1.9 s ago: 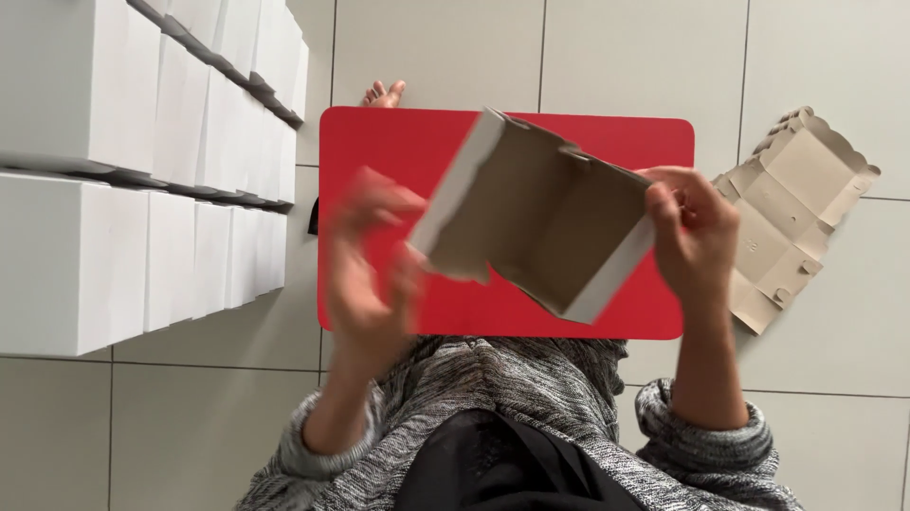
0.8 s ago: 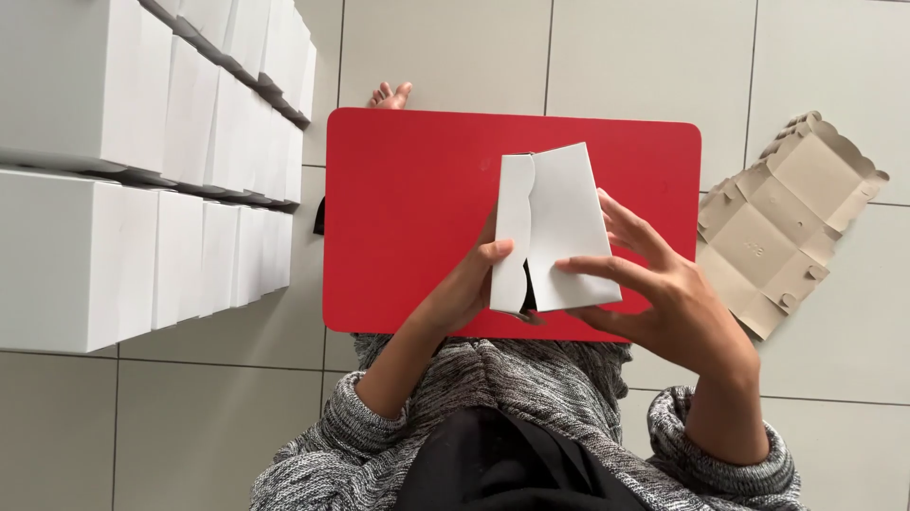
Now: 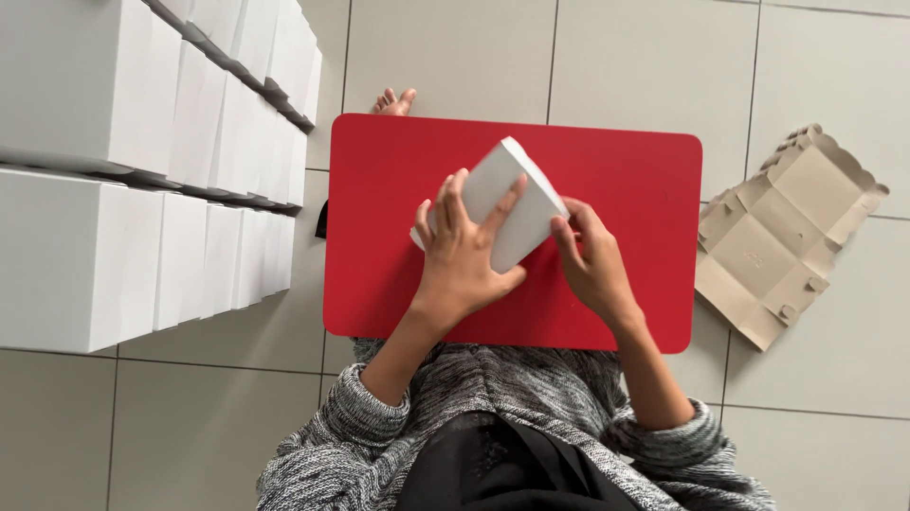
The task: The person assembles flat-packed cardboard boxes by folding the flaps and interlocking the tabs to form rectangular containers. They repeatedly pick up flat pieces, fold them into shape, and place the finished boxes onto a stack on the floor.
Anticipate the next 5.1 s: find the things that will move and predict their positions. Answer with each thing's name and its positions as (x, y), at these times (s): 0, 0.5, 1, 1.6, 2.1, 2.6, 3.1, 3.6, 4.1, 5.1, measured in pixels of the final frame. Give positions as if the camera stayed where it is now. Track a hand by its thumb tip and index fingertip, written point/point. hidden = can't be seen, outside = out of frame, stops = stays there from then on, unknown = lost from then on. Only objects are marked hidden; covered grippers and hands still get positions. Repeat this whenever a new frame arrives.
white cardboard box with scalloped lid: (498, 209) (483, 224) (455, 216) (526, 87) (775, 81) (844, 21) hidden hidden hidden hidden
white and brown foldable cardboard box: (782, 238) (782, 238) (782, 238) (782, 238) (782, 238) (782, 238) (782, 238) (782, 238) (897, 224) outside
left hand: (518, 271)/(521, 178) (493, 286)/(451, 219) (421, 318)/(346, 245) (516, 180)/(438, 111) (746, 167)/(707, 85) (763, 267)/(784, 238) (679, 327)/(714, 324) (728, 254)/(744, 242) (704, 267)/(723, 249) (699, 310)/(724, 288)
right hand: (554, 220)/(552, 201) (549, 214)/(541, 192) (548, 216)/(531, 222) (649, 77)/(601, 59) outside/(851, 74) outside (807, 321)/(862, 315) (716, 307)/(740, 282) (732, 283)/(741, 270) unknown

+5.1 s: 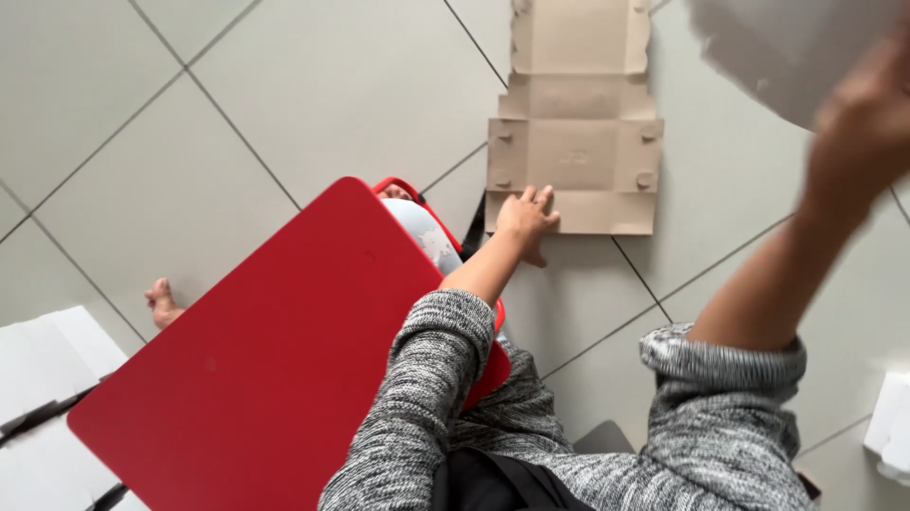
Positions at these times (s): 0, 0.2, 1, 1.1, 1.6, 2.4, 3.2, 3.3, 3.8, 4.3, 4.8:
white and brown foldable cardboard box: (738, 97) (813, 88) (213, 377) (216, 373) (215, 374) (209, 386) (237, 367) (250, 375) (195, 423) (211, 398) (210, 396)
left hand: (544, 267)/(558, 219) (506, 108)/(554, 105) (184, 481)/(143, 442) (272, 482)/(218, 423) (298, 409)/(257, 379) (289, 414)/(207, 396) (324, 500)/(254, 447) (329, 509)/(269, 460) (236, 474)/(192, 455) (240, 370)/(190, 345) (237, 365)/(194, 333)

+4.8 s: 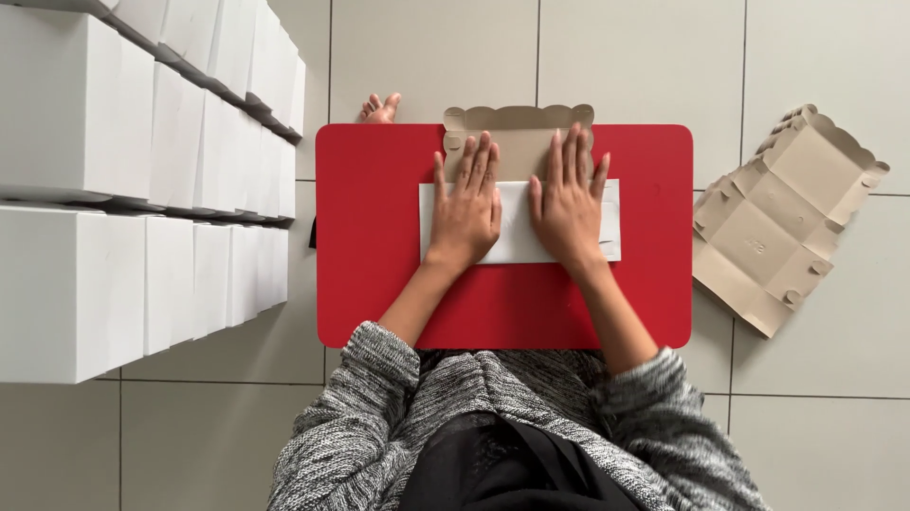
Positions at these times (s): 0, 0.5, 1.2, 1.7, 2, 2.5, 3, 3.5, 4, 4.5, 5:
white and brown foldable cardboard box: (519, 192) (517, 196) (517, 193) (599, 89) (558, 56) (569, 141) (478, 148) (514, 181) (483, 170) (483, 168) (495, 168)
left hand: (496, 192)/(496, 145) (504, 189)/(508, 139) (484, 123)/(497, 118) (407, 30)/outside unknown
right hand: (531, 177)/(553, 131) (508, 168)/(515, 136) (547, 144)/(545, 122) outside outside (612, 202)/(613, 198) (608, 196)/(615, 203) (600, 215)/(612, 225) (583, 217)/(584, 228) (588, 220)/(590, 234) (568, 221)/(584, 229)

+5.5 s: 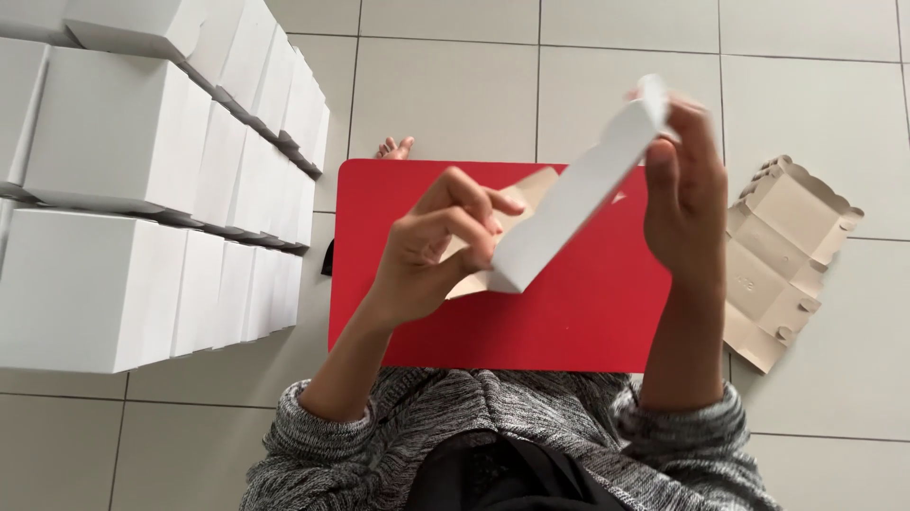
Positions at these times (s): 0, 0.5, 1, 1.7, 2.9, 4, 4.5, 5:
white and brown foldable cardboard box: (562, 213) (535, 270) (541, 220) (540, 212) (507, 214) (493, 186) (498, 209) (484, 213)
left hand: (491, 252)/(484, 260) (545, 321)/(560, 243) (551, 286)/(536, 259) (543, 295)/(542, 299) (523, 279)/(547, 242) (515, 243)/(516, 243) (527, 265)/(542, 258) (525, 274)/(528, 255)
right hand: (659, 145)/(655, 116) (576, 241)/(583, 243) (577, 247)/(574, 255) (562, 265)/(563, 219) (636, 169)/(633, 153) (575, 268)/(586, 272) (563, 262)/(570, 276) (555, 260)/(563, 275)

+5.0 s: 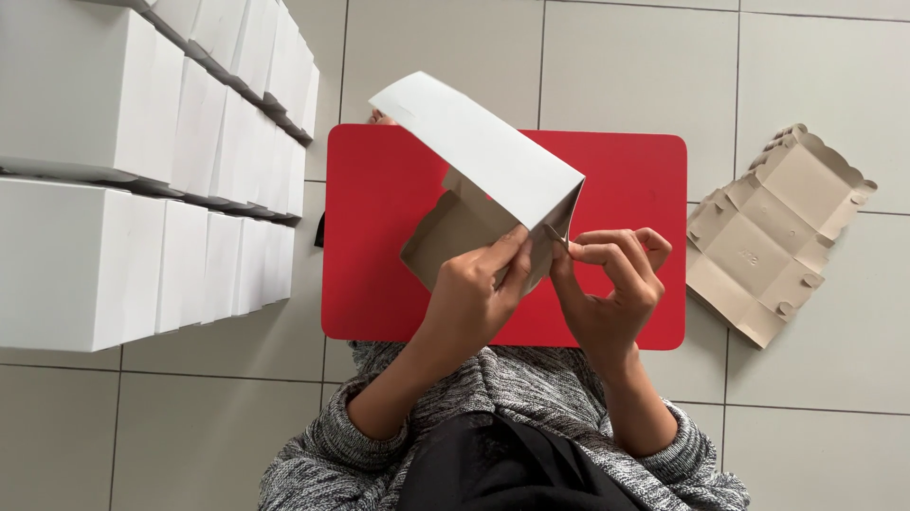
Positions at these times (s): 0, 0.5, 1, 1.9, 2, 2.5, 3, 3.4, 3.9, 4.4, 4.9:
white and brown foldable cardboard box: (483, 187) (498, 192) (495, 200) (509, 192) (501, 189) (489, 213) (498, 207) (497, 206) (504, 209) (470, 173) (504, 220)
left hand: (527, 253)/(529, 233) (531, 256)/(533, 233) (543, 267)/(542, 244) (549, 271)/(538, 256) (540, 260)/(535, 253) (532, 236)/(534, 234) (532, 239)/(540, 234) (533, 242)/(537, 232) (537, 260)/(537, 236) (538, 261)/(550, 256) (580, 326)/(588, 254)
right hand: (559, 239)/(567, 255) (556, 243)/(568, 259) (557, 243)/(567, 262) (553, 229)/(614, 194) (543, 244)/(603, 194) (562, 235)/(563, 235) (559, 237)/(561, 240) (556, 238)/(560, 240) (540, 252)/(561, 241) (657, 266)/(576, 188) (586, 251)/(581, 191)

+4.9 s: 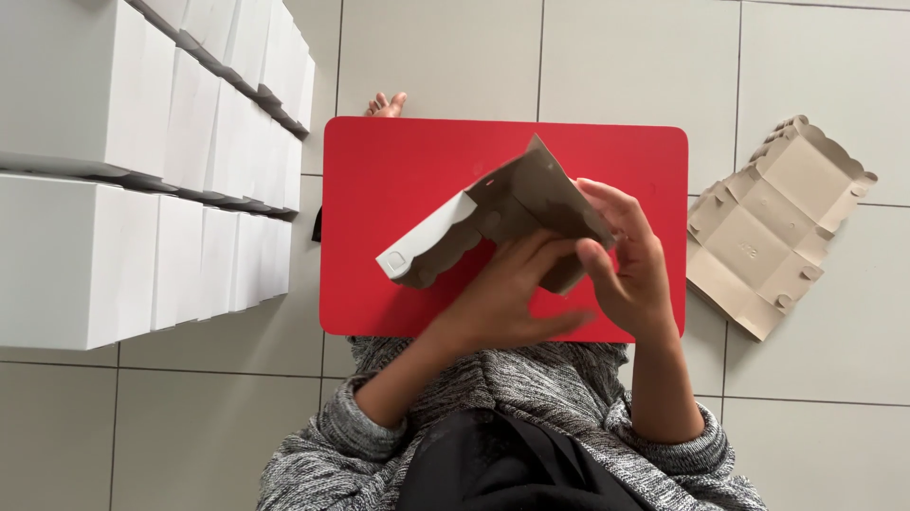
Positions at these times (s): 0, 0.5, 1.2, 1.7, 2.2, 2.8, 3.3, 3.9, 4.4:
white and brown foldable cardboard box: (505, 213) (522, 214) (506, 220) (496, 227) (496, 225) (496, 224) (499, 213) (492, 211) (494, 198)
left hand: (582, 320)/(590, 248) (543, 239)/(549, 249) (513, 198)/(525, 202) (512, 209)/(523, 206) (505, 205)/(518, 201) (509, 217)/(520, 209) (553, 246)/(542, 212) (516, 236)/(515, 230) (529, 216)/(522, 198)
right hand: (589, 244)/(584, 183) (605, 204)/(595, 176) (581, 206)/(576, 166) (507, 214)/(528, 194) (521, 189)/(526, 193) (509, 207)/(514, 204) (514, 218)/(507, 184) (529, 241)/(557, 201) (552, 211)/(561, 217)

